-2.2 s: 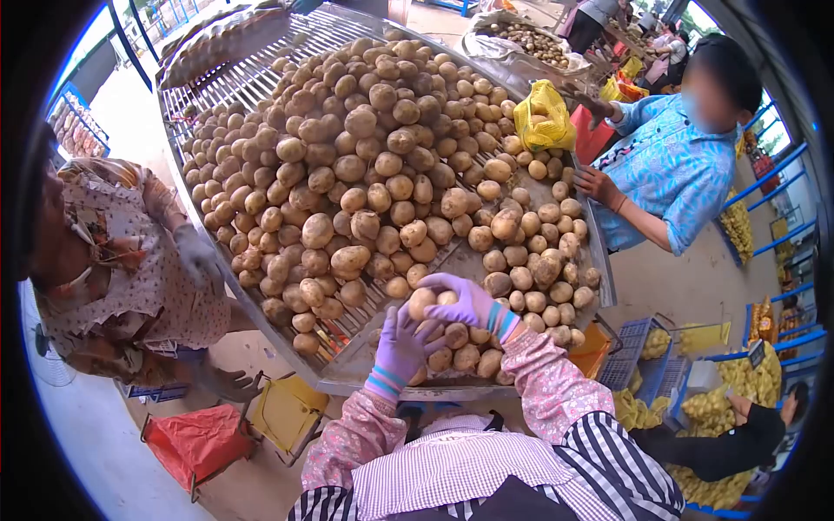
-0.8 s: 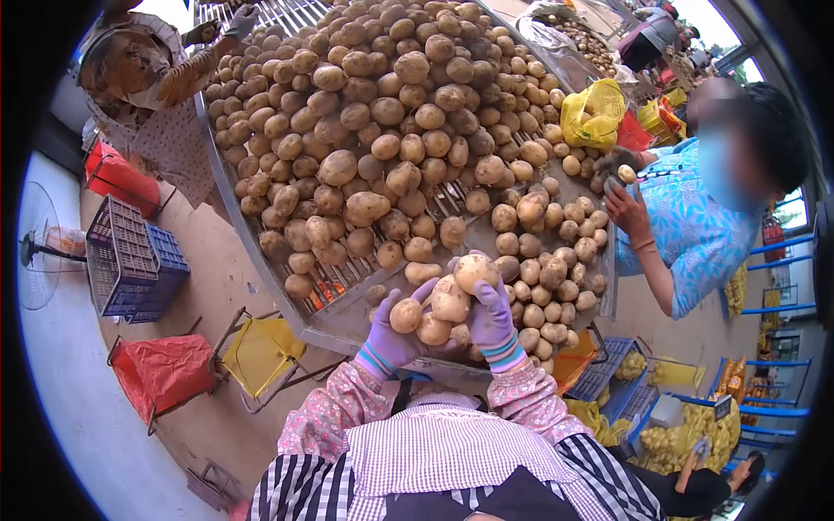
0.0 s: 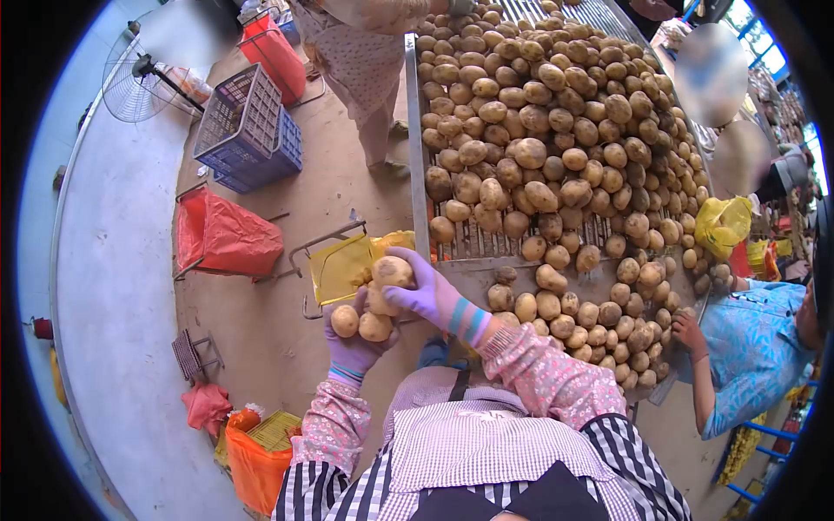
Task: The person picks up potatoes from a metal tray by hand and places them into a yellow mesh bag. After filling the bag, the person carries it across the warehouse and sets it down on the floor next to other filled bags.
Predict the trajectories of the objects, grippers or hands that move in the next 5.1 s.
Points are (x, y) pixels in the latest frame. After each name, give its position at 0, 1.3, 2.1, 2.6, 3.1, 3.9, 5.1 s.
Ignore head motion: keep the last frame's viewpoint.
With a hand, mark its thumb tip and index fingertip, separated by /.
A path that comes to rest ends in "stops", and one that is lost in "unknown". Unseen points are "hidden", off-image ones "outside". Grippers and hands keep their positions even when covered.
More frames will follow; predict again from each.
round tan potato: hidden (539, 315) (543, 313) (549, 319) (537, 333) (581, 377) (556, 361)
round tan potato: hidden hidden hidden hidden (646, 356) (604, 366) (572, 337)
left hand: (330, 302)/(373, 285) (525, 331)/(539, 310) (530, 333)/(547, 314) (544, 324)/(553, 308) (542, 308)/(547, 318) (607, 358)/(609, 349) (567, 316)/(587, 332)
right hand: (388, 292)/(391, 252) (602, 371)/(615, 362) (636, 335)/(652, 325) (609, 283)/(618, 278) (626, 360)/(640, 354) (620, 367)/(628, 353) (629, 344)/(639, 324)

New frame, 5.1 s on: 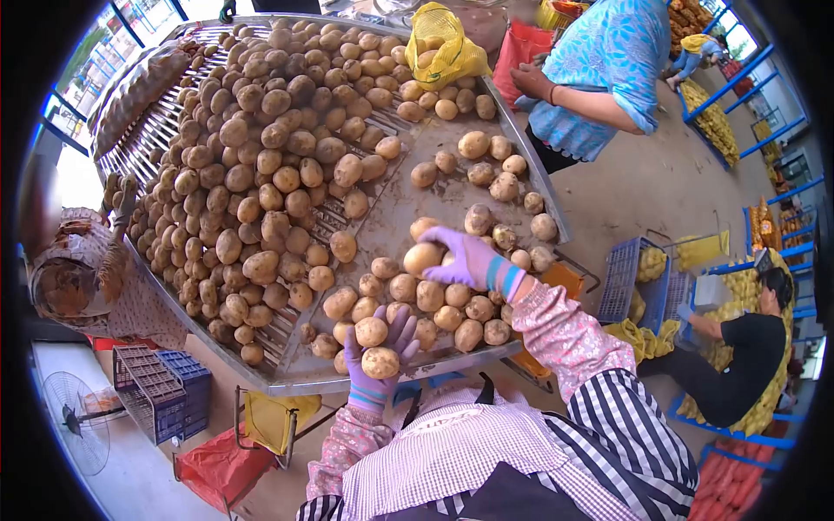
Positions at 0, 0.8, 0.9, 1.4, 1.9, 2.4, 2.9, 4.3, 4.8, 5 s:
round tan potato: (380, 362) (353, 398) (349, 409) (320, 433) (272, 458) (267, 439) hidden hidden hidden hidden
round tan potato: (371, 331) (324, 380) (319, 392) (290, 423) (253, 456) (253, 425) hidden hidden hidden hidden
smooth oval potato: (424, 258) (351, 364) (346, 374) (309, 404) (259, 442) (269, 420) hidden hidden hidden hidden
handful of pale potatoes: hidden (430, 283) (424, 288) (426, 304) (310, 372) (254, 420) hidden hidden hidden hidden
small tan potato: hidden hidden hidden hidden hidden hidden hidden hidden (502, 314) (487, 333)
left hand: (344, 328)/(384, 308) (377, 379)/(357, 351) (361, 390)/(349, 358) (275, 430)/(294, 395) (243, 462)/(247, 440) (251, 448)/(261, 434) (248, 439)/(260, 427) (438, 351)/(414, 307) (285, 265)/(244, 251) (275, 256)/(235, 233)
right hand: (429, 272)/(427, 239) (430, 304)/(421, 263) (435, 310)/(419, 275) (430, 325)/(419, 292) (314, 393)/(307, 359) (244, 427)/(248, 411) (363, 346)/(352, 312) (496, 324)/(503, 304) stops

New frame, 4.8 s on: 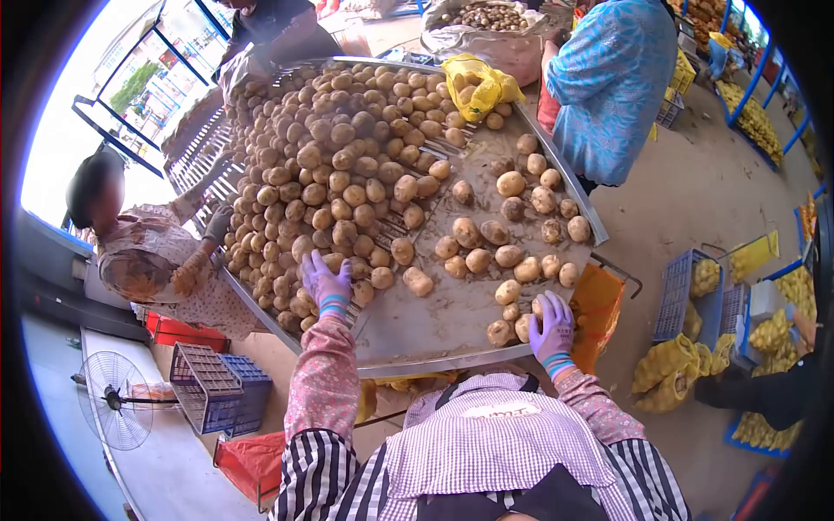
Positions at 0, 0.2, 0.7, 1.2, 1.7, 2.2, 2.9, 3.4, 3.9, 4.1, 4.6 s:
small tan potato: (540, 307) (526, 325) (524, 328) (526, 325) (527, 327) hidden hidden hidden hidden hidden hidden
large brown potato: hidden hidden (345, 238) (386, 225) (410, 275) hidden hidden hidden hidden hidden hidden
large dusty potato: hidden hidden hidden hidden hidden (469, 290) (450, 301) stops
left hand: (351, 263)/(317, 250) (343, 255)/(309, 235) (353, 258)/(333, 230) (397, 243)/(385, 214) (421, 267)/(432, 273) (475, 300)/(467, 276) (456, 312)/(447, 285) (455, 316)/(452, 286) stops
right hand: (533, 317)/(541, 296) (530, 317)/(538, 298) (529, 318)/(536, 301) (533, 319)/(539, 302) (535, 316)/(541, 304) (527, 280)/(570, 263) (550, 236)/(577, 229) (555, 241)/(583, 235) (557, 245)/(582, 243) stops

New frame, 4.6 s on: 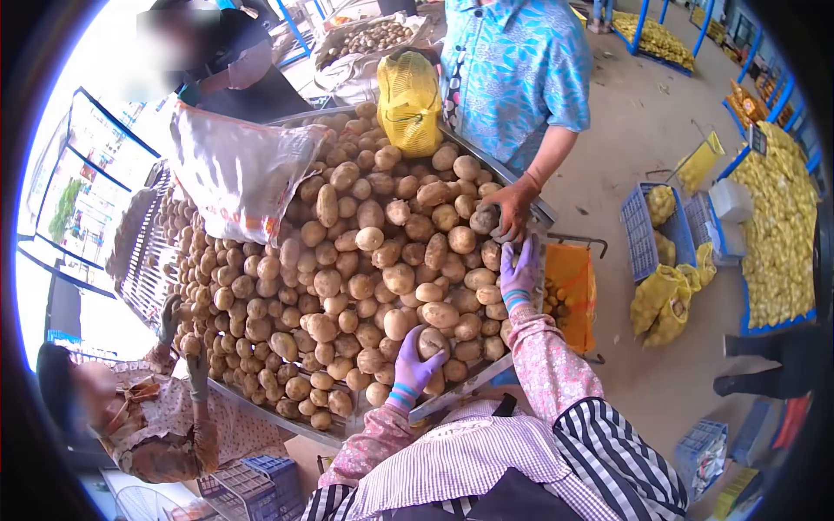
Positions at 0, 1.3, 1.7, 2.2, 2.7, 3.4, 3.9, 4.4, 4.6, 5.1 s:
large dusty potato: (433, 344) (365, 165) hidden hidden hidden hidden hidden hidden hidden hidden
large pale potato: hidden hidden hidden (438, 315) (448, 310) (516, 316) hidden hidden hidden hidden
round blemished potato: hidden hidden hidden hidden (386, 341) (421, 318) (356, 376) (364, 412) (371, 402) (413, 361)
pair of oblong potatoes: hidden hidden hidden hidden hidden hidden hidden (462, 307) (462, 307) (453, 322)
left hand: (445, 353)/(425, 328) (352, 182)/(366, 171) (435, 230)/(434, 199) (383, 390)/(367, 362) (390, 359)/(371, 335) (430, 328)/(419, 299) (335, 377)/(348, 361) (367, 408)/(364, 396) (361, 397)/(367, 384) (408, 350)/(411, 326)
right hand: (505, 245)/(530, 231) (504, 250)/(525, 227) (505, 249)/(524, 227) (503, 257)/(517, 233) (449, 300)/(443, 292) (508, 306)/(510, 294) (454, 306)/(457, 298) (464, 321)/(459, 301) (460, 321)/(463, 299) (444, 312)/(442, 301)

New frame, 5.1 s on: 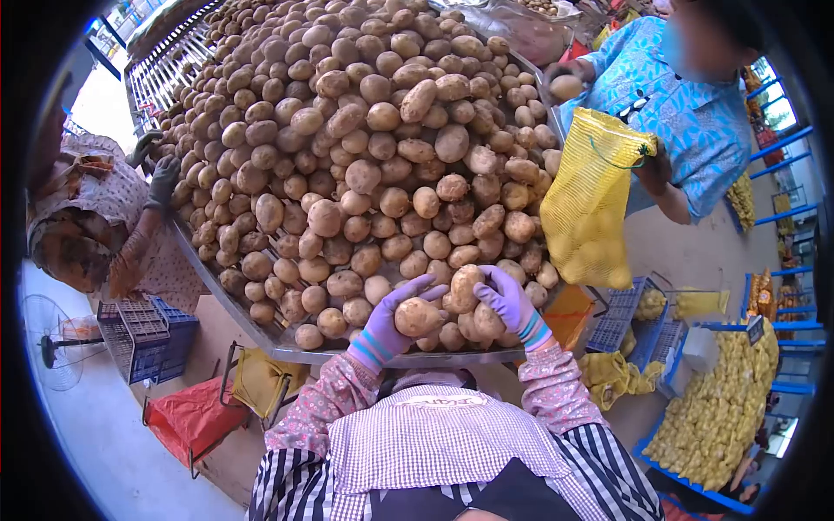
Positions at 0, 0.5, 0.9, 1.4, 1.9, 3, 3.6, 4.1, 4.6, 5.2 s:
pair of oblong potatoes: (474, 300) (500, 292) (458, 315) (336, 373) (241, 396) hidden hidden hidden hidden hidden
large round potato: (326, 218) (326, 218) (327, 216) (315, 384) (268, 415) hidden hidden hidden hidden hidden
handful of tan potatoes: hidden hidden hidden hidden hidden hidden (337, 328) (335, 325) (310, 285) (336, 304)
left hand: (422, 303)/(434, 278) (391, 256)/(390, 237) (348, 231)/(336, 200) (294, 357)/(320, 336) (229, 403)/(248, 374) (319, 321)/(305, 288) (347, 340)/(334, 331) (321, 323)/(344, 300) (315, 292)/(310, 268) (346, 319)/(343, 289)
right hand: (475, 286)/(474, 271) (520, 261)/(480, 261) (477, 286)/(441, 283) (310, 349)/(315, 322) (233, 387)/(232, 368) (415, 345)/(407, 338) (357, 330)/(361, 305) (356, 302)/(360, 280) (367, 278)/(358, 248) (340, 272)/(327, 235)

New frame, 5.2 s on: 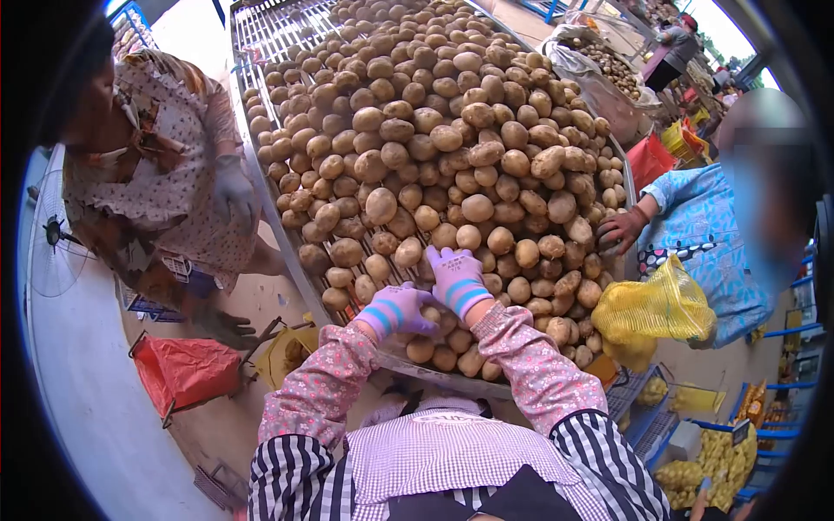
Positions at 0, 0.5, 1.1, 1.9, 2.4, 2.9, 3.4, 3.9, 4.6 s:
handful of tan potatoes: (427, 317) (411, 332) (412, 331) (390, 316) (281, 384) hidden hidden hidden hidden
handful of rough brown potatoes: (434, 267) (421, 275) (385, 269) (431, 259) (301, 357) hidden hidden hidden hidden
left hand: (437, 333)/(436, 304) (415, 352)/(415, 319) (418, 346)/(415, 316) (393, 322)/(394, 301) (248, 385)/(280, 360) (261, 374)/(269, 370) (274, 378)/(273, 382) (281, 377)/(280, 382) (287, 386)/(280, 391)
right hand: (435, 288)/(433, 250) (418, 292)/(427, 256) (366, 272)/(379, 252) (439, 264)/(422, 243) (307, 364)/(297, 338) (297, 380)/(305, 365) (399, 424)/(400, 415) (306, 433)/(308, 427) (268, 408)/(272, 404)

